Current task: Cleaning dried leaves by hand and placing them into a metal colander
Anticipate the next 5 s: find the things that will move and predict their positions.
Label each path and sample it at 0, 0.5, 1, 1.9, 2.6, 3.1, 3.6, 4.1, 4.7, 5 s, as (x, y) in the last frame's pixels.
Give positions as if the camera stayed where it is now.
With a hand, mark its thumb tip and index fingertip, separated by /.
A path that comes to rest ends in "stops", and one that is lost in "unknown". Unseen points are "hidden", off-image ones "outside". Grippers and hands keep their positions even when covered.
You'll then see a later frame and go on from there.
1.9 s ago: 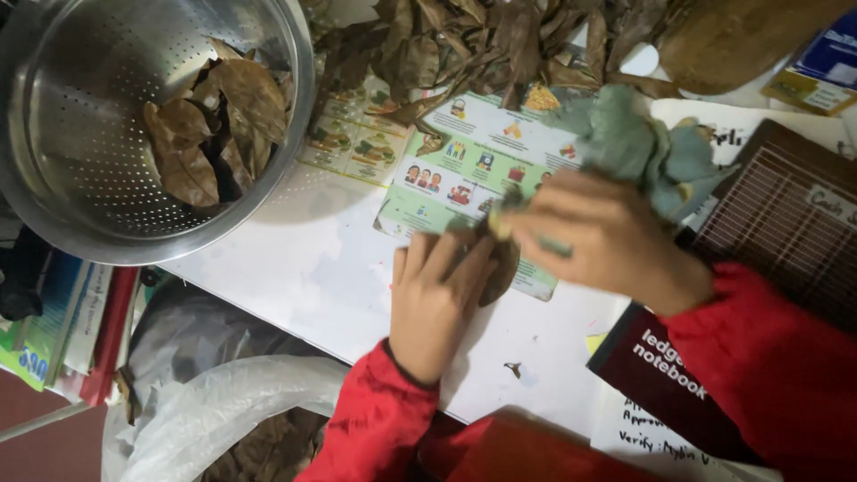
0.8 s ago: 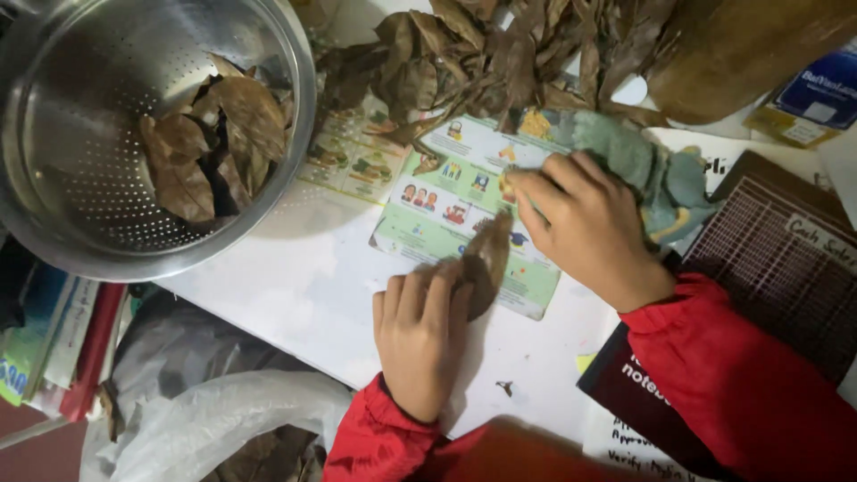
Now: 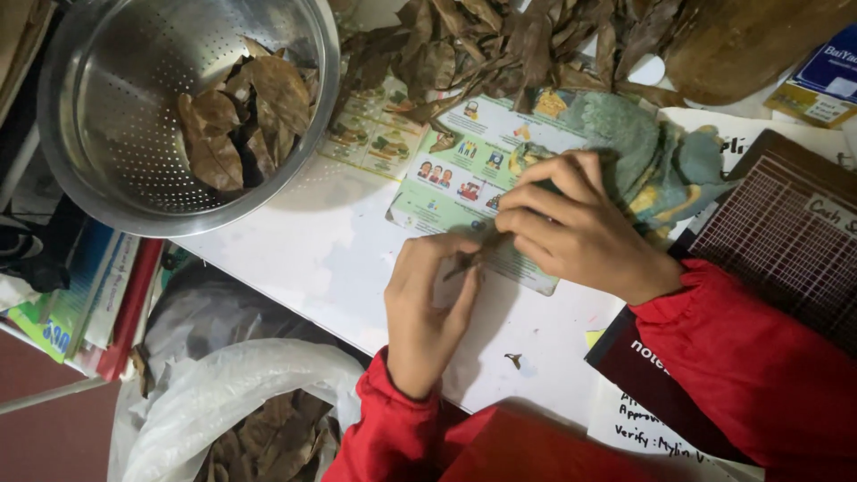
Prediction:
stained teal cleaning cloth: (640, 158) (638, 156) (631, 142) (606, 130) (612, 140) (627, 144) (616, 162) (609, 155) (601, 154) (610, 152)
long dried brown leaf: (479, 250) (478, 217) (483, 214) (479, 211) (476, 218) (481, 221) (486, 222) (478, 226) (479, 230) (494, 243)
left hand: (474, 261)/(474, 251) (477, 256)/(484, 237) (490, 276)/(491, 239) (495, 279)/(487, 235) (495, 280)/(491, 239) (508, 283)/(478, 264) (487, 239)/(463, 222) (479, 241)/(459, 212) (486, 243)/(434, 183) (503, 256)/(435, 179)
right hand: (509, 216)/(507, 227) (499, 219)/(497, 223) (543, 171)/(531, 148) (528, 165)/(515, 148) (507, 195)/(485, 174) (511, 169)/(502, 156) (538, 266)/(529, 263) (504, 211)/(492, 210) (495, 181)/(476, 179) (500, 203)/(479, 201)

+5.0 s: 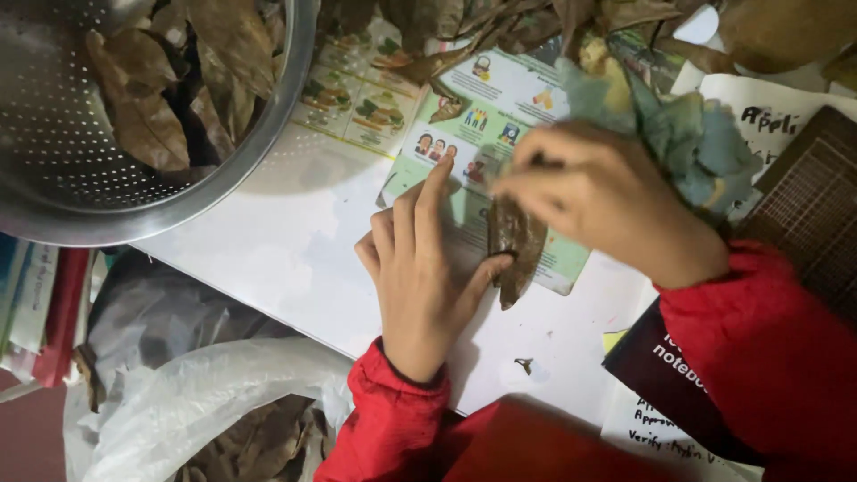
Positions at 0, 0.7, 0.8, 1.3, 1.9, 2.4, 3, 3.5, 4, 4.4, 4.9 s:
stained teal cleaning cloth: (663, 137) (674, 135) (668, 135) (685, 137) (652, 129) (663, 147) (672, 152) (702, 155) (670, 171) (675, 148) (677, 154)
long dried brown leaf: (516, 244) (511, 231) (508, 237) (505, 237) (507, 239) (505, 248) (504, 250) (493, 251) (446, 191) (364, 167) (277, 122)
left hand: (524, 259)/(444, 164) (514, 252)/(456, 176) (517, 256)/(452, 175) (518, 261)/(452, 175) (520, 252)/(461, 169) (518, 260)/(466, 175) (526, 267)/(485, 178) (490, 278)/(513, 208) (442, 205)/(440, 191) (325, 196)/(337, 178) (200, 28)/outside
right hand: (519, 192)/(494, 189) (522, 166)/(513, 155) (521, 227)/(520, 222) (505, 188)/(503, 176) (495, 181)/(499, 173) (492, 209)/(493, 200) (500, 203)/(501, 188) (534, 146)/(540, 135) (496, 231)/(491, 228) (505, 249)/(517, 245) (513, 241)/(512, 246)

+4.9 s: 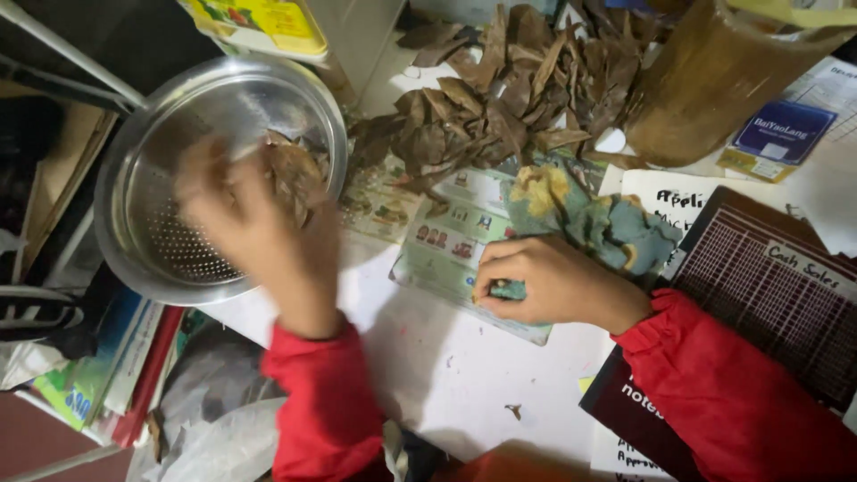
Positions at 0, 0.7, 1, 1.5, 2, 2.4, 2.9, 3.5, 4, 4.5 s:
stained teal cleaning cloth: (592, 225) (597, 224) (609, 233) (591, 217) (589, 218) (585, 216) (566, 225) (578, 213) (599, 212) (605, 215)
long dried brown leaf: (322, 219) (239, 179) stops
small dried brown leaf: hidden (498, 159) (486, 239) (470, 266) (475, 288) (479, 287) (479, 273) (476, 282) stops
left hand: (283, 173)/(255, 134) (492, 168)/(486, 155) (476, 247)/(474, 241) (452, 287)/(473, 266) (489, 309)/(471, 258) (491, 312)/(472, 251) (488, 305)/(471, 244) (493, 302)/(468, 238) (491, 308)/(488, 256) (460, 273)/(465, 265)
right hand: (486, 295)/(486, 299) (481, 272)/(490, 263) (487, 250)/(477, 224) (501, 267)/(494, 256) (494, 271)/(490, 272) (494, 264)/(497, 268) (470, 303)/(480, 308) (498, 252)/(480, 252) (514, 229)/(502, 233) (507, 224)/(503, 225)

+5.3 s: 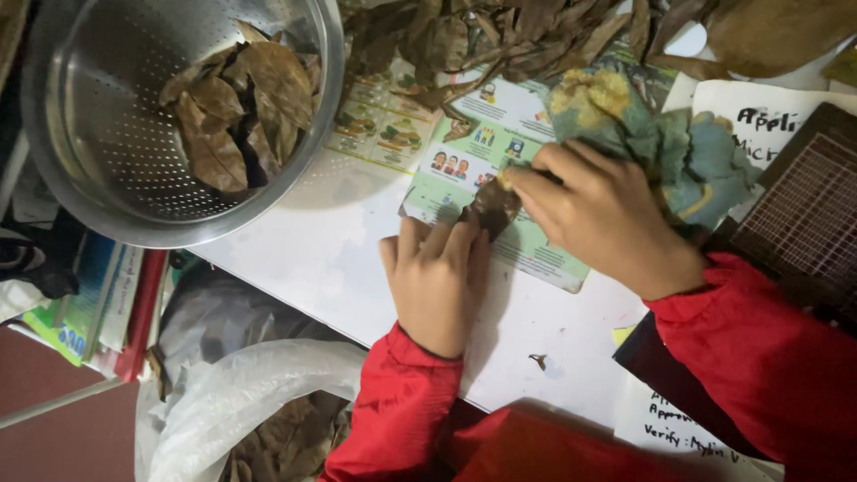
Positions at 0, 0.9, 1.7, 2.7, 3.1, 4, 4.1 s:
stained teal cleaning cloth: (649, 145) (652, 142) (638, 153) (641, 149) (667, 149) (658, 143) (638, 151)
small dried brown leaf: (493, 210) (493, 204) (487, 204) (486, 209) (476, 209) (492, 209) (490, 193)
left hand: (484, 227)/(471, 238) (489, 236)/(470, 246) (490, 233)/(471, 240) (492, 236)/(454, 210) (458, 226)/(453, 241) (494, 269)/(497, 238) (494, 268)/(494, 243)
right hand: (529, 179)/(512, 176) (529, 162)/(514, 159) (505, 205)/(486, 198) (502, 202)/(488, 195) (546, 135)/(531, 124) (518, 180)/(502, 171) (509, 227)/(481, 223)

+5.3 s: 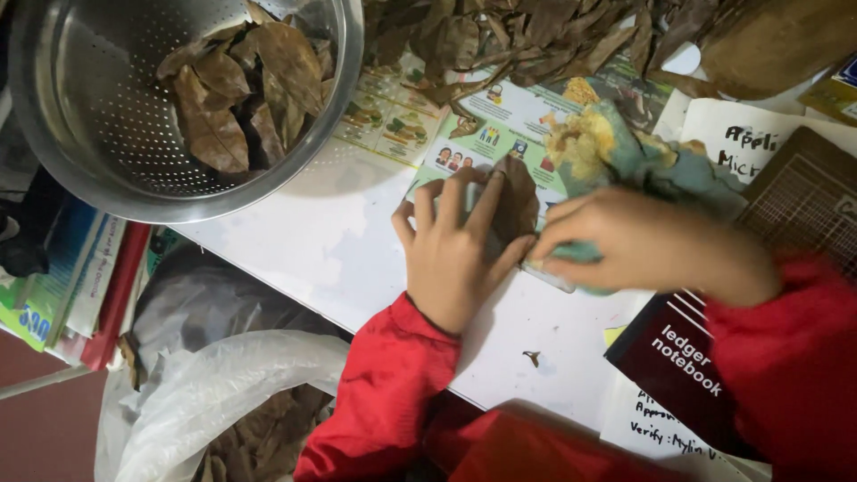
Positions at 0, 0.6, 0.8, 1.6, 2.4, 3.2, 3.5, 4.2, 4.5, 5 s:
stained teal cleaning cloth: (629, 163) (646, 150) (643, 153) (661, 146) (684, 145) (701, 139) (697, 149) (694, 156) (702, 162) (682, 153)
small dried brown leaf: (514, 204) (513, 224) (512, 223) (512, 209) (504, 223) (272, 60) stops
broad dried brown leaf: hidden hidden hidden hidden hidden hidden hidden outside (540, 111) (528, 193)
left hand: (534, 237)/(493, 172) (535, 251)/(503, 177) (537, 251)/(502, 174) (527, 251)/(508, 209) (487, 262)/(514, 234) (466, 52)/outside outside outside (526, 107)/(527, 49) (517, 193)/(516, 163)
right hand: (550, 267)/(532, 264) (519, 212)/(515, 207) (515, 216)/(513, 218) (544, 174)/(533, 170) (552, 153)/(538, 141) (557, 152)/(547, 132) (554, 165)/(559, 163) (557, 159)/(561, 145) (554, 175)/(586, 99) (537, 173)/(548, 146)

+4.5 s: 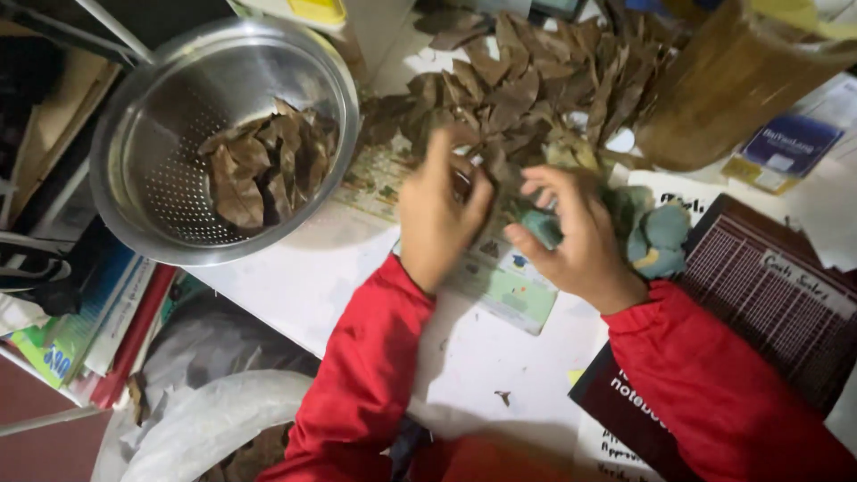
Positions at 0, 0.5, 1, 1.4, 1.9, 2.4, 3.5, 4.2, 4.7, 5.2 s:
stained teal cleaning cloth: (623, 221) (610, 214) (602, 208) (598, 204) (594, 203) (588, 209) (583, 210) (591, 212) (602, 214) (605, 216)
broad dried brown leaf: (490, 181) (492, 246) (494, 261) (498, 266) (496, 266) (493, 261) (495, 269) (495, 267) (496, 272) (496, 264)
left hand: (480, 178)/(476, 137) (484, 246)/(481, 221) (484, 266)/(482, 222) (490, 291)/(489, 228) (492, 286)/(489, 219) (492, 301)/(498, 222) (499, 292)/(496, 224) (495, 323)/(496, 223) (496, 323)/(492, 218) (530, 337)/(511, 305)
right hand: (508, 230)/(530, 172) (498, 230)/(504, 208) (499, 246)/(480, 240) (498, 260)/(496, 259) (504, 236)/(488, 234) (495, 293)/(491, 290) (506, 261)/(493, 250) (508, 274)/(512, 276) (506, 243)/(505, 244) (500, 227)/(491, 217)

